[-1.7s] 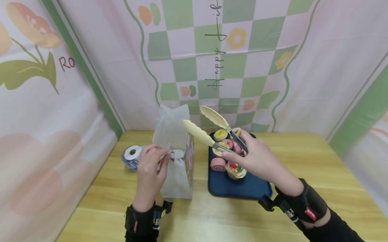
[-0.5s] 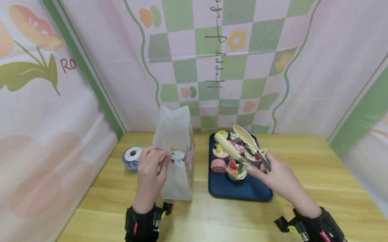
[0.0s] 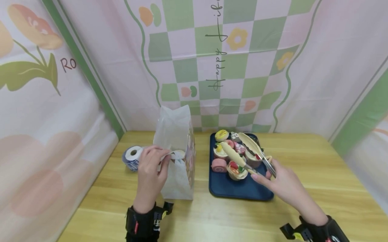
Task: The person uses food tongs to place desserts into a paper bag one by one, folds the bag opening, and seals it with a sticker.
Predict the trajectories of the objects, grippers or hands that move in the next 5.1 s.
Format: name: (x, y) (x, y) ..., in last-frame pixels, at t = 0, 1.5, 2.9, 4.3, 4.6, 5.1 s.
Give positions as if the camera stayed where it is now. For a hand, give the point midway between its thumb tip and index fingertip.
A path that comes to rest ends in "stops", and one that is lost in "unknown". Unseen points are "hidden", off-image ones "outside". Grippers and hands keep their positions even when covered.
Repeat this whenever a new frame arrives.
cream-tipped metal food tongs: (252, 160) (253, 181) (254, 186) (251, 165) (248, 154) (244, 141)
cream cupcake with red and green fruit: (238, 170) (238, 170) (237, 168) (232, 147) (228, 137) (224, 126)
right hand: (266, 172) (271, 187) (268, 195) (265, 176) (265, 168) (262, 151)

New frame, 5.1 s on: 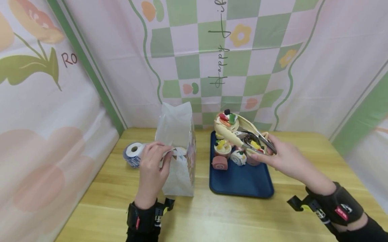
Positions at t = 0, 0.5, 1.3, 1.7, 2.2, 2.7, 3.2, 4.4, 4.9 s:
cream-tipped metal food tongs: (246, 139) (240, 129) (220, 125) (209, 129) (199, 134) (193, 136) (192, 137) (222, 133) (233, 140)
cream cupcake with red and green fruit: (227, 123) (218, 112) (198, 106) (185, 111) (173, 118) (165, 121) (170, 125) hidden hidden
right hand: (263, 149) (258, 142) (240, 139) (228, 141) (216, 144) (208, 146) (208, 146) (238, 144) (247, 146)

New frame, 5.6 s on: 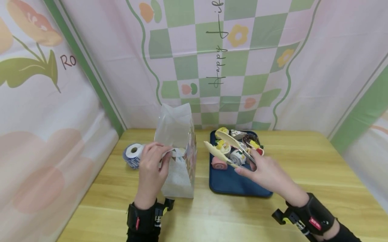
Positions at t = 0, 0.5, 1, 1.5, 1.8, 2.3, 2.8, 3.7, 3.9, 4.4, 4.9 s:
cream-tipped metal food tongs: (235, 156) (237, 164) (239, 170) (239, 174) (240, 176) (240, 177) (239, 177) (240, 178) (241, 178) (241, 173) (242, 163)
pink swiss roll: (219, 163) (219, 163) (219, 163) (219, 163) (219, 163) (219, 163) (219, 163) (219, 161) (219, 161) (219, 155) (219, 145)
right hand: (249, 168) (250, 175) (252, 175) (253, 178) (253, 180) (254, 182) (253, 183) (253, 184) (253, 184) (254, 182) (256, 175)

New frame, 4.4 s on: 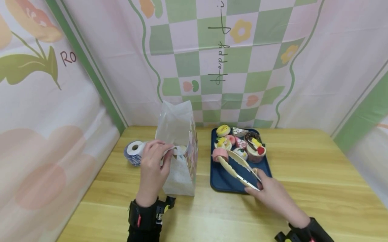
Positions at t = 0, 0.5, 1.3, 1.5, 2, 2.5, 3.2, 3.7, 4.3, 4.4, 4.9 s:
cream-tipped metal food tongs: (243, 172) (243, 162) (238, 146) (237, 142) (233, 134) (222, 132) (214, 134) (233, 140) (246, 145) (248, 145) (257, 149)
pink swiss roll: (220, 155) (220, 144) (211, 124) (210, 120) (204, 111) (191, 108) hidden hidden hidden hidden hidden
right hand: (256, 181) (258, 174) (255, 161) (253, 156) (246, 143) (236, 142) (228, 149) (246, 153) (258, 155) (260, 156) (270, 164)

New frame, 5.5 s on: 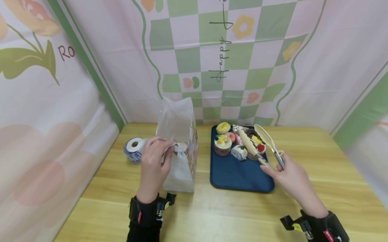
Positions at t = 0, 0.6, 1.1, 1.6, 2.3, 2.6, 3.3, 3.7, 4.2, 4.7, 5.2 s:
cream-tipped metal food tongs: (264, 151) (268, 152) (268, 154) (269, 155) (268, 159) (266, 160) (268, 159) (268, 157) (268, 155) (267, 152) (264, 150)
oval cake with strawberry and mango: (256, 147) (256, 147) (256, 147) (256, 147) (256, 147) (257, 146) (258, 145) (259, 143) (258, 140) (255, 136) (251, 133)

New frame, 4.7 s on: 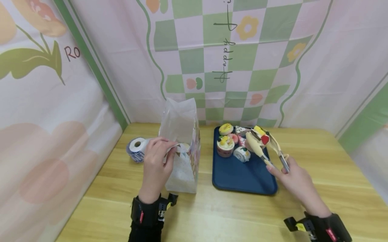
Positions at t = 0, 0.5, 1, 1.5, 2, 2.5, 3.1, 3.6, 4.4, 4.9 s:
cream-tipped metal food tongs: (270, 154) (267, 151) (263, 147) (260, 142) (254, 137) (246, 130) (230, 125) (218, 125) (203, 126) (211, 125)
oval cake with strawberry and mango: (258, 138) (254, 135) (249, 130) (246, 124) (237, 118) (227, 112) (209, 104) (196, 105) (181, 109) hidden
right hand: (282, 167) (280, 165) (277, 161) (275, 155) (266, 147) (260, 144) (244, 138) (232, 137) (217, 137) (226, 138)

